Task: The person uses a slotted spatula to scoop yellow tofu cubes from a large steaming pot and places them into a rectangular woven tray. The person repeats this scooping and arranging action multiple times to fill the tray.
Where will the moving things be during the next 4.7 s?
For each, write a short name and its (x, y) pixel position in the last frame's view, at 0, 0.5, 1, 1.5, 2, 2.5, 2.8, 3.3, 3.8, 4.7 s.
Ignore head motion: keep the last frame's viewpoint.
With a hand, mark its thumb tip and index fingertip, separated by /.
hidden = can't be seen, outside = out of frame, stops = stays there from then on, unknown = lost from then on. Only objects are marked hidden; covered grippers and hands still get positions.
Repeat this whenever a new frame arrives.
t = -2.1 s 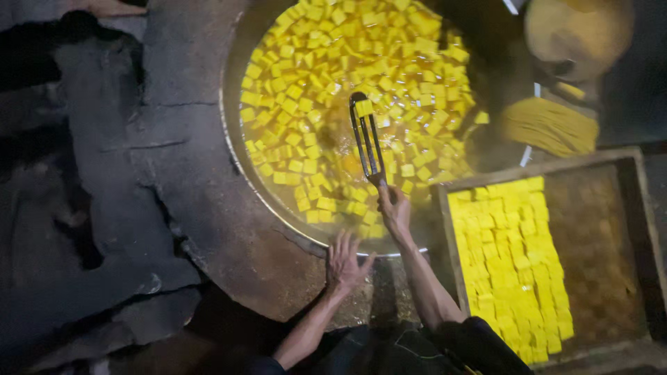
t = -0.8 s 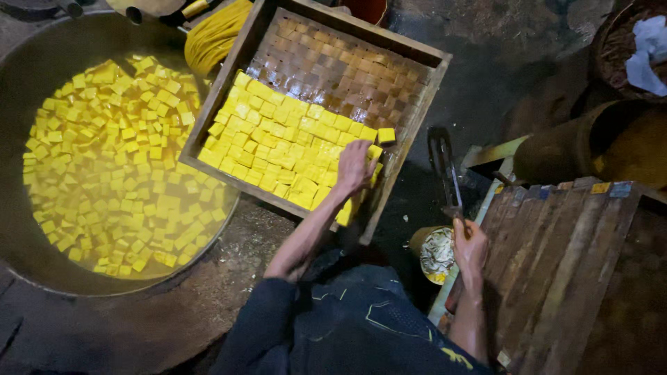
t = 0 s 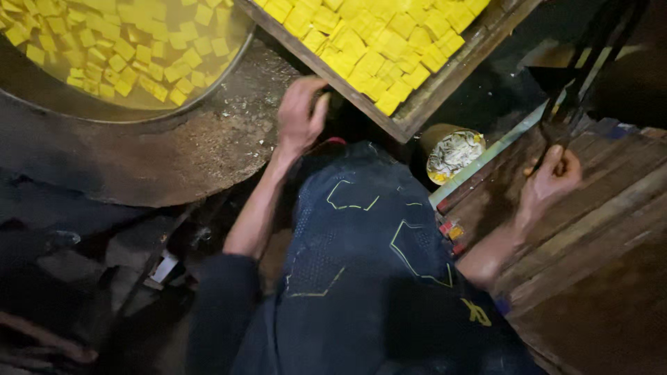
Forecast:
black slotted spatula: (589, 63) (469, 5) (456, 74) (465, 90) (456, 64) outside (150, 10) (149, 9) outside outside
left hand: (327, 96)/(324, 82) (258, 127)/(253, 116) (307, 169)/(317, 149) (296, 190)/(309, 181) (219, 99)/(218, 88) (160, 79)/(137, 69) (159, 76)/(140, 67) (176, 76)/(168, 76) (186, 81)/(179, 81) (189, 84)/(178, 83)
right hand: (555, 146)/(552, 148) (486, 76)/(495, 70) (467, 139)/(478, 135) (469, 159)/(476, 155) (461, 140)/(472, 139) (286, 54)/(294, 48) (192, 33)/(215, 30) (153, 16)/(178, 21) (170, 20)/(185, 24) outside

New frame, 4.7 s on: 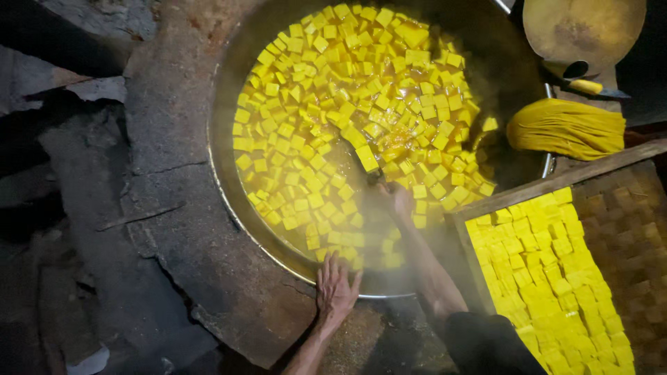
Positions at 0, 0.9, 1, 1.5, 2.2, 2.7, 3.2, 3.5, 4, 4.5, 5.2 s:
black slotted spatula: (367, 162) (393, 198) (391, 197) (399, 153) (593, 236) (651, 253) outside outside outside outside outside
wood-framed woven tray: (578, 271) (578, 271) (578, 271) (578, 271) (578, 271) (578, 271) (578, 279) (576, 274) (556, 290) (550, 277) (564, 302)
row of yellow tofu cubes: (362, 150) (393, 189) (389, 189) (402, 136) (576, 201) (590, 217) (566, 229) stops
left hand: (360, 273)/(345, 261) (359, 270)/(346, 258) (358, 270)/(346, 257) (358, 268)/(346, 254) (401, 276)/(389, 258) (500, 341)/(504, 309) (512, 344)/(494, 328) (520, 354)/(505, 341) (489, 374)/(475, 365) (441, 340)/(438, 337) (454, 246)/(439, 234)
right hand: (376, 181)/(384, 181) (398, 223)/(401, 229) (393, 218)/(393, 229) (389, 161)/(391, 171) (592, 287)/(590, 284) (637, 287)/(653, 292) outside outside outside outside outside

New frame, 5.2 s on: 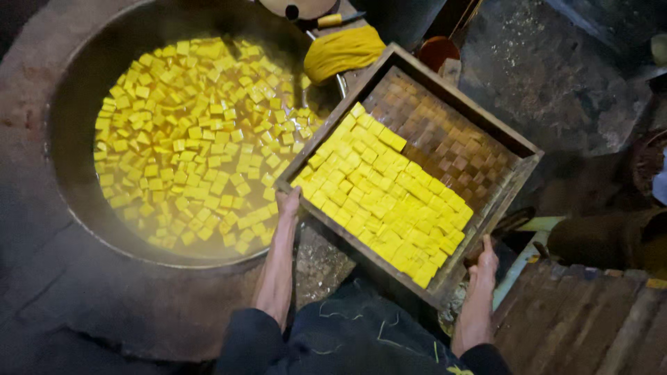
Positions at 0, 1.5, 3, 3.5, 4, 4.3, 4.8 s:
black slotted spatula: (509, 226) (494, 221) (258, 199) (208, 187) (191, 180) (204, 186) (189, 162)
wood-framed woven tray: (409, 172) (397, 164) stops
row of yellow tofu cubes: hidden hidden hidden (196, 179) (179, 168) (197, 177) (178, 149)
left hand: (301, 176)/(292, 176) (221, 291)/(205, 291) (251, 250)/(237, 248) (248, 250)/(235, 249) stops
right hand: (487, 223)/(481, 223) (480, 255)/(470, 266) (272, 214)/(289, 215) (217, 192)/(234, 200) (195, 185)/(213, 196) (212, 194)/(226, 207) (210, 186)/(220, 196)

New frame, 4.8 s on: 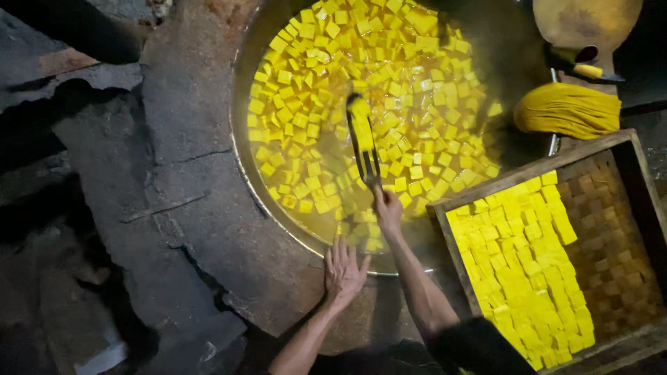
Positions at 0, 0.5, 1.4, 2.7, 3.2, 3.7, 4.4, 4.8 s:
black slotted spatula: (364, 144) (368, 184) (391, 177) (512, 180) (610, 290) (606, 293) (550, 265) (373, 213)
row of yellow tofu cubes: (362, 125) (369, 189) (392, 172) (512, 170) (613, 282) (585, 299) hidden hidden
left hand: (368, 256)/(350, 242) (366, 256)/(351, 243) (367, 258)/(351, 246) (370, 251)/(349, 233) (380, 275)/(372, 268) (391, 285)/(385, 281) (372, 260)/(361, 248) (374, 258)/(358, 243)
right hand: (374, 181)/(373, 193) (372, 203)/(371, 220) (386, 183)/(386, 196) (517, 244)/(507, 243) (620, 336)/(618, 334) (602, 339)/(616, 343) (537, 314)/(534, 305) (392, 233)/(397, 234)

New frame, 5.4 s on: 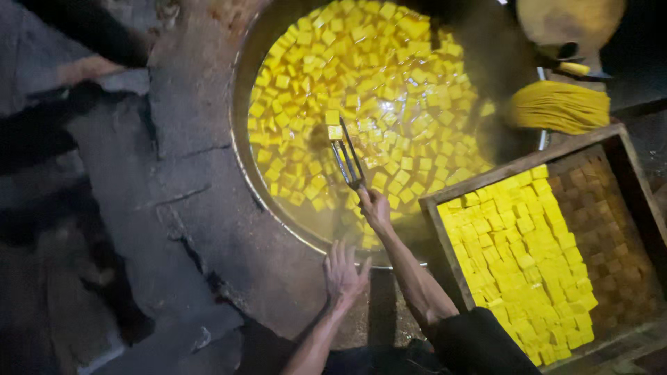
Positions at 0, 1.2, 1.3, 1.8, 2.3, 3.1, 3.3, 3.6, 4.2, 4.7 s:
black slotted spatula: (346, 156) (633, 357) (650, 363) outside (587, 339) (374, 182) (374, 189) (368, 165) (356, 168) (347, 136)
yellow tofu cube: (335, 131) (619, 332) (624, 334) (623, 333) hidden hidden hidden hidden hidden hidden
left hand: (370, 259)/(351, 242) (529, 303)/(532, 287) (571, 323)/(578, 306) (610, 350)/(635, 326) (462, 282)/(459, 260) (337, 230)/(321, 211) (339, 232)/(323, 213) (338, 233)/(325, 219) stops
right hand: (356, 184)/(358, 192) outside outside outside outside (383, 208)/(389, 218) (385, 214)/(394, 223) (366, 180)/(380, 183) (365, 192)/(376, 195) (351, 147)/(361, 156)

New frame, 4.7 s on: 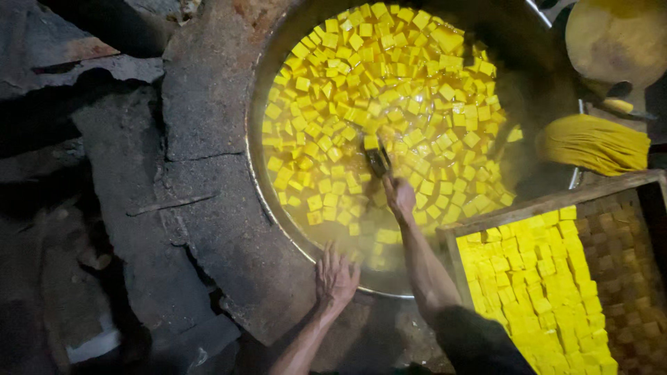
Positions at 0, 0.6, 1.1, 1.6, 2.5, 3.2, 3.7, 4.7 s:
black slotted spatula: (377, 158) (389, 168) (389, 173) (404, 130) (642, 272) (622, 270) (652, 322) (641, 318)
row of yellow tofu cubes: (371, 142) (392, 183) (391, 168) (409, 119) (626, 262) (613, 264) (627, 267) (613, 261)
left hand: (356, 263)/(346, 248) (357, 264)/(344, 248) (358, 262)/(347, 246) (362, 259)/(352, 244) (465, 263)/(467, 254) (499, 283)/(501, 273) (594, 274)/(613, 260) (394, 285)/(400, 267)
right hand: (380, 171)/(389, 180) (394, 214)/(397, 215) (388, 186)/(393, 196) (417, 181)/(409, 190) (630, 310)/(642, 318) (613, 319)/(625, 323) outside (633, 367)/(651, 366)

